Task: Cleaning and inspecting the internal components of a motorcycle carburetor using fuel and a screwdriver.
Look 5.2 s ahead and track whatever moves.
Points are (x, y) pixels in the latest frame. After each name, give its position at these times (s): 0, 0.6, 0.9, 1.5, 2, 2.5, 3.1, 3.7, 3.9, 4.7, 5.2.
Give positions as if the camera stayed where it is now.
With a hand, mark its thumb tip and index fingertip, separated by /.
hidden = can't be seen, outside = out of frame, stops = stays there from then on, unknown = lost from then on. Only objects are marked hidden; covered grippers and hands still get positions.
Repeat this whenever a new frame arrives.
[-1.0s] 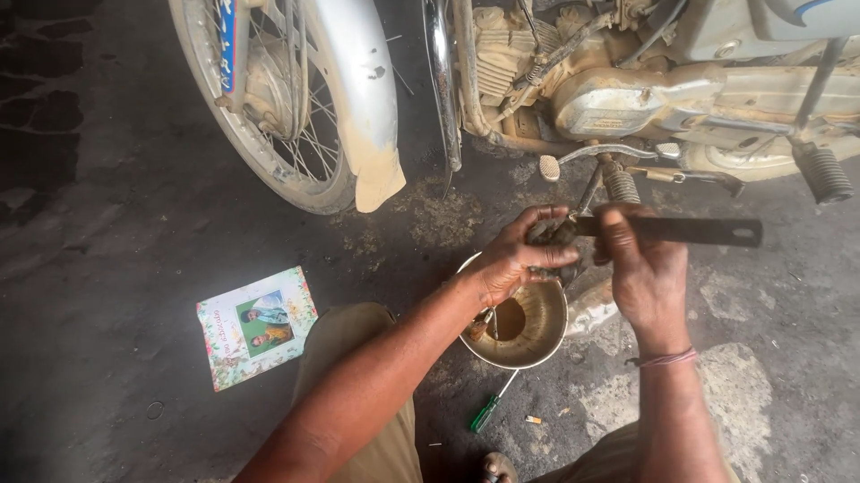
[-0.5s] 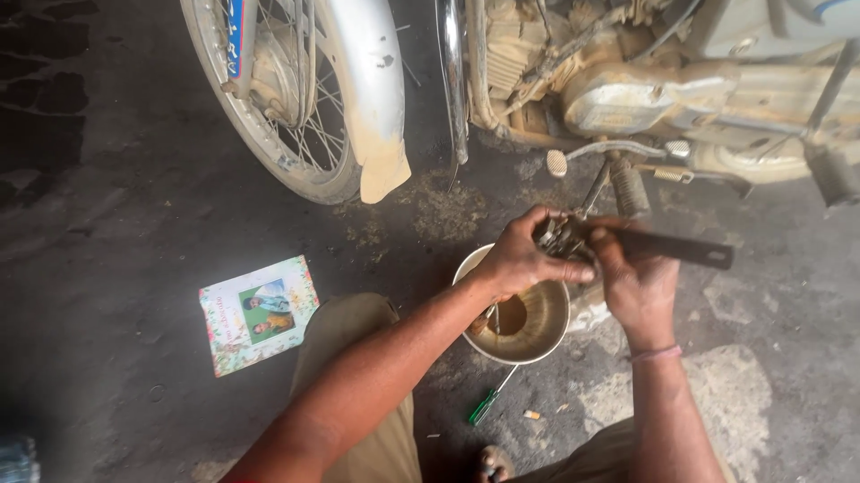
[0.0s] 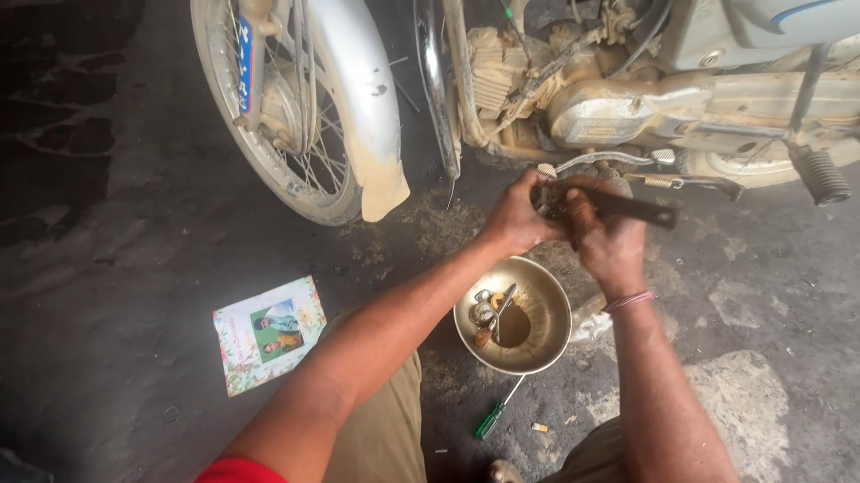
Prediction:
metal carburetor body: (548, 200) (522, 208) (522, 212) (527, 207) (530, 211) (531, 216) (537, 224) (533, 222) (533, 222) (526, 236) (509, 224)
flat steel ruler: (618, 205) (559, 204) (556, 188) (561, 202) (564, 193) (572, 182) (582, 180) (590, 192) (574, 195) (611, 192) (604, 283)
left hand: (572, 233)/(552, 188) (546, 229)/(525, 194) (548, 234)/(524, 197) (550, 229)/(531, 194) (550, 228)/(531, 196) (559, 239)/(533, 201) (557, 248)/(537, 213) (554, 246)/(536, 206) (551, 250)/(535, 212) (523, 194)/(537, 205) (513, 188)/(522, 203)
right hand: (569, 197)/(563, 187) (535, 212)/(532, 202) (536, 205)/(531, 198) (541, 212)/(535, 206) (545, 213)/(545, 205) (548, 204)/(550, 198) (555, 213)/(554, 207) (554, 217)/(553, 211) (561, 217)/(558, 220) (593, 199)/(588, 190) (605, 271)/(599, 268)

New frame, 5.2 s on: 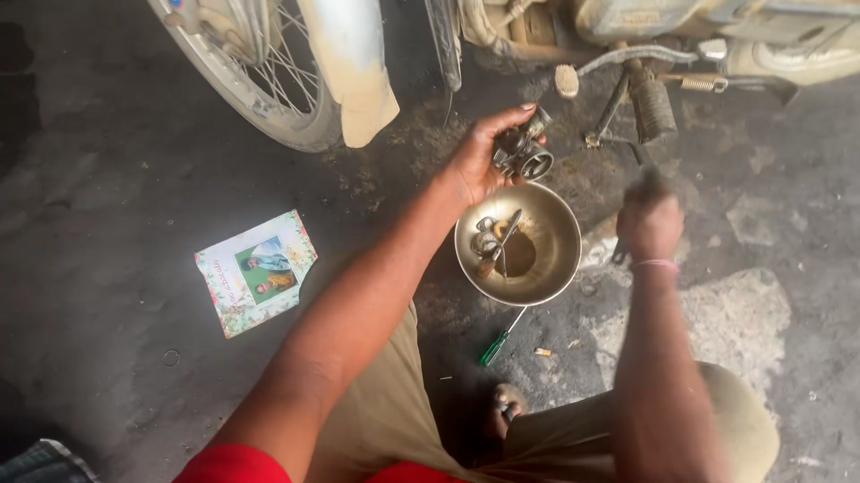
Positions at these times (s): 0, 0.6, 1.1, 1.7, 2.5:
metal carburetor body: (523, 149) (528, 149) (530, 160) (532, 165) (524, 139)
flat steel ruler: (636, 219) (581, 379) stops
green-handled screwdriver: (505, 334) (536, 345) (580, 323) (729, 251) (666, 263)
left hand: (530, 101)/(539, 120) (525, 94)/(547, 103) (548, 120)/(559, 131) (556, 131)/(561, 137) (491, 68)/(511, 93)
right hand: (629, 198)/(621, 193) (531, 345)/(534, 342) (811, 294)/(813, 237) (770, 309)/(764, 254) (714, 334)/(699, 279)

